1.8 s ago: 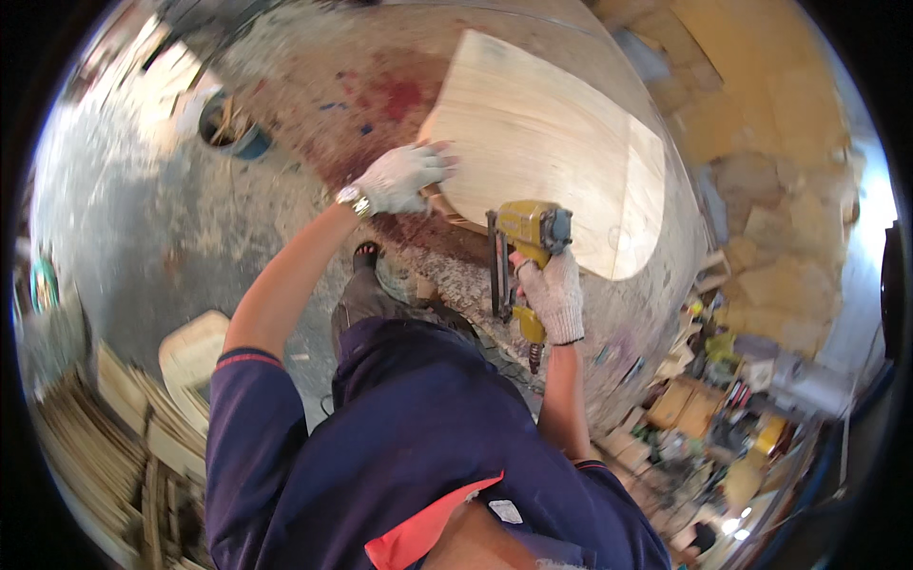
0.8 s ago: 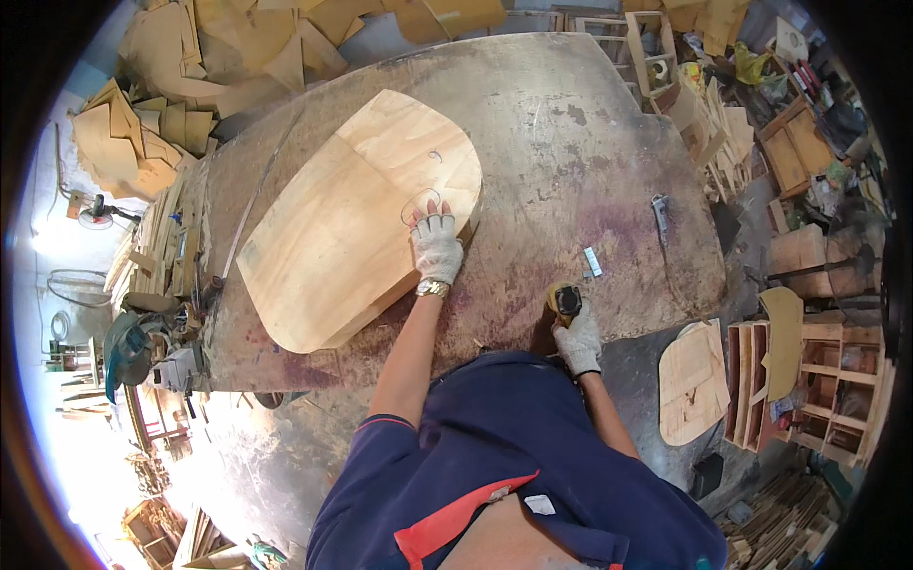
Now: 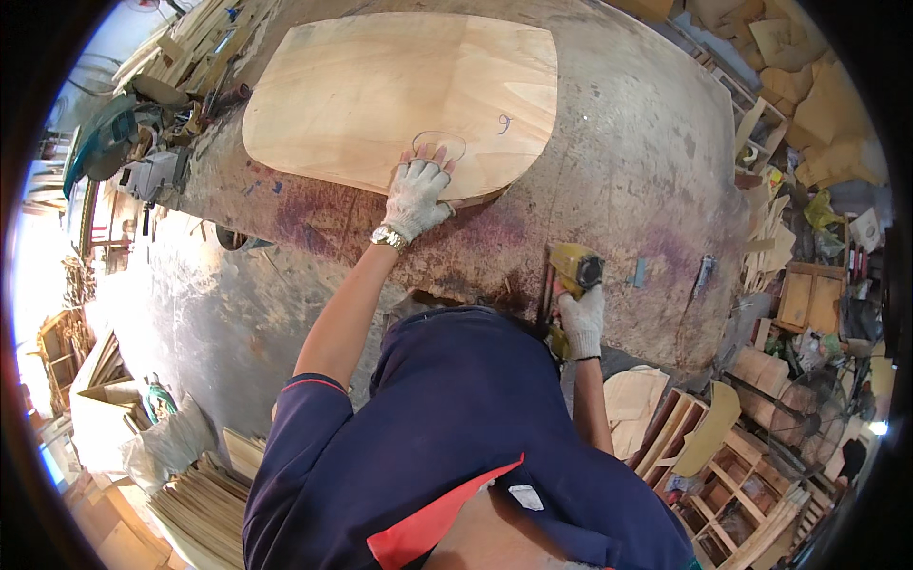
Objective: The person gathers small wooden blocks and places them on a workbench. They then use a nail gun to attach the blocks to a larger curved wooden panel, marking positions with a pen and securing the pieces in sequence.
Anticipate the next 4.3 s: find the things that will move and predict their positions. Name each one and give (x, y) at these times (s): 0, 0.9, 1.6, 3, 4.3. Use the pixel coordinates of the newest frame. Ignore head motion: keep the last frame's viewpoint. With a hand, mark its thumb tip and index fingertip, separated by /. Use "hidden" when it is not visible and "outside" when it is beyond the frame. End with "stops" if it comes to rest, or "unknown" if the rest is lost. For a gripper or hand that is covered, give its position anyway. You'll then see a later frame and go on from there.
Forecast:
yellow pneumatic nail gun: (569, 278) (515, 196) (506, 192) (516, 235) (486, 232)
large curved wooden panel: (402, 103) (399, 110) (396, 105) (400, 128) (395, 124)
left hand: (453, 207)/(451, 165) (462, 209)/(464, 166) (455, 197)/(464, 159) (445, 236)/(445, 204) (442, 249)/(449, 205)
right hand: (554, 288)/(567, 281) (509, 206)/(518, 195) (498, 203)/(515, 186) (507, 247)/(519, 226) (477, 246)/(494, 227)

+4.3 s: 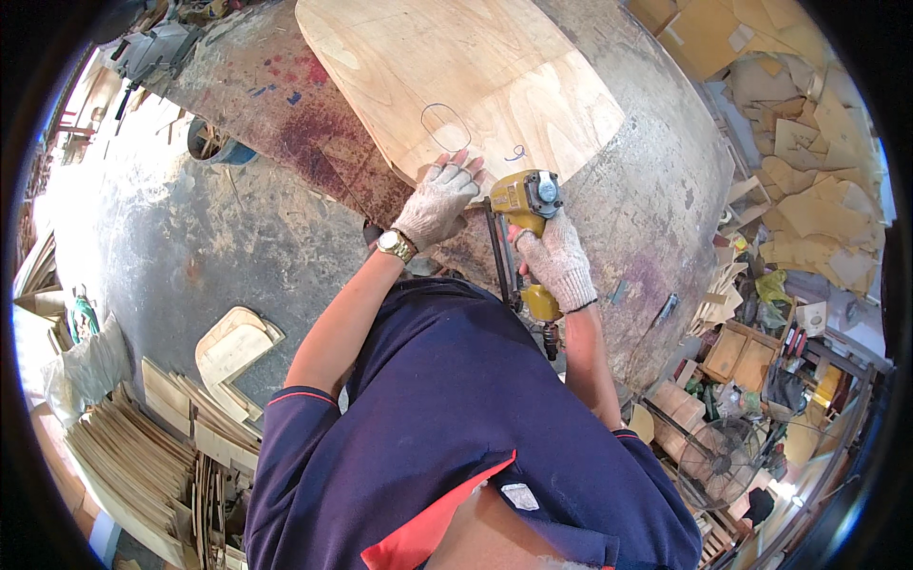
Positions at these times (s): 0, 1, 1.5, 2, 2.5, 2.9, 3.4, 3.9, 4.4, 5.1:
yellow pneumatic nail gun: (521, 217) (569, 260) (577, 244) (589, 211) (578, 186) (577, 189) (572, 226) (585, 213) (579, 185) (574, 184)
large curved wooden panel: (456, 78) (436, 78) (436, 75) (437, 75) (437, 76) (434, 73) stops
left hand: (455, 217)/(480, 177) (367, 191)/(370, 153) (421, 199)/(419, 161) (415, 195)/(419, 157) (421, 196)/(421, 159) (503, 193)/(510, 152) (510, 190)/(509, 155) (506, 188)/(510, 151) (508, 190)/(512, 152) (511, 195)/(514, 150)
right hand: (511, 228)/(526, 214) (560, 268)/(574, 253) (568, 251)/(581, 238) (581, 222)/(589, 206) (578, 198)/(583, 182) (578, 204)/(587, 191) (564, 228)/(565, 220) (576, 220)/(584, 206) (582, 200)/(579, 192) (574, 199)/(573, 188)

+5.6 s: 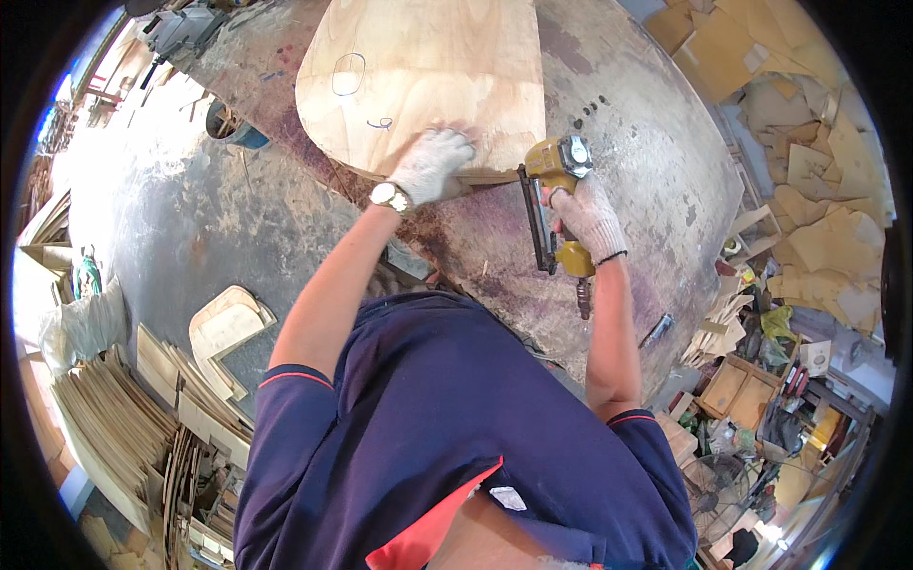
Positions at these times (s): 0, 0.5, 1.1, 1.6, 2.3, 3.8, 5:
yellow pneumatic nail gun: (555, 178) (537, 219) (526, 234) (519, 248) (501, 231) (522, 182) (470, 181)
left hand: (458, 186)/(474, 146) (453, 185)/(468, 149) (458, 184)/(472, 151) (429, 190)/(454, 151) (418, 188)/(444, 157) (418, 184)/(444, 160) (424, 148)/(446, 121)
right hand: (549, 192)/(550, 184) (527, 225)/(532, 213) (514, 236)/(522, 221) (505, 251)/(513, 240) (487, 237)/(495, 227) (513, 192)/(519, 184) (459, 193)/(467, 187)

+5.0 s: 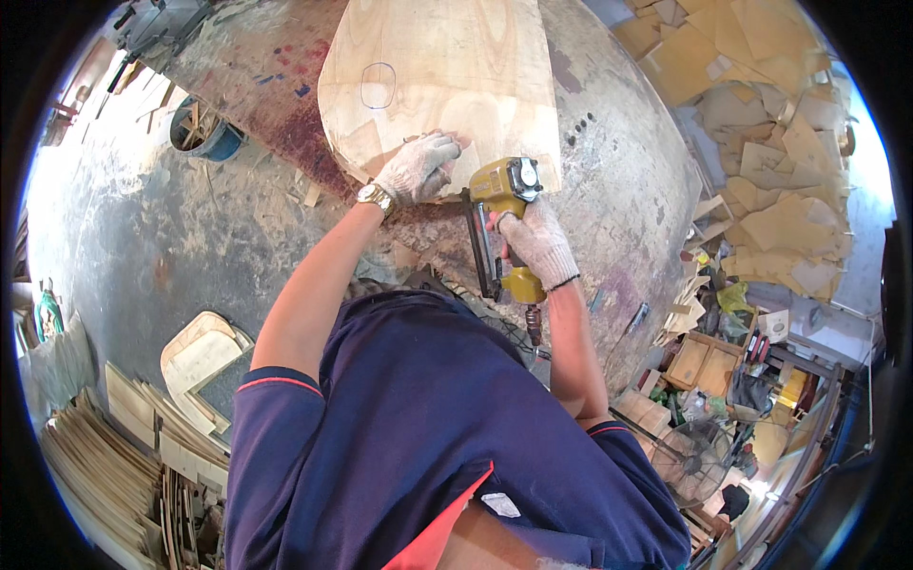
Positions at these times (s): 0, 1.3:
yellow pneumatic nail gun: (502, 202) (544, 258)
large curved wooden panel: (439, 85) (466, 67)
left hand: (443, 165)/(465, 140) (465, 178)/(476, 144)
right hand: (496, 214)/(497, 207) (535, 262)/(543, 252)

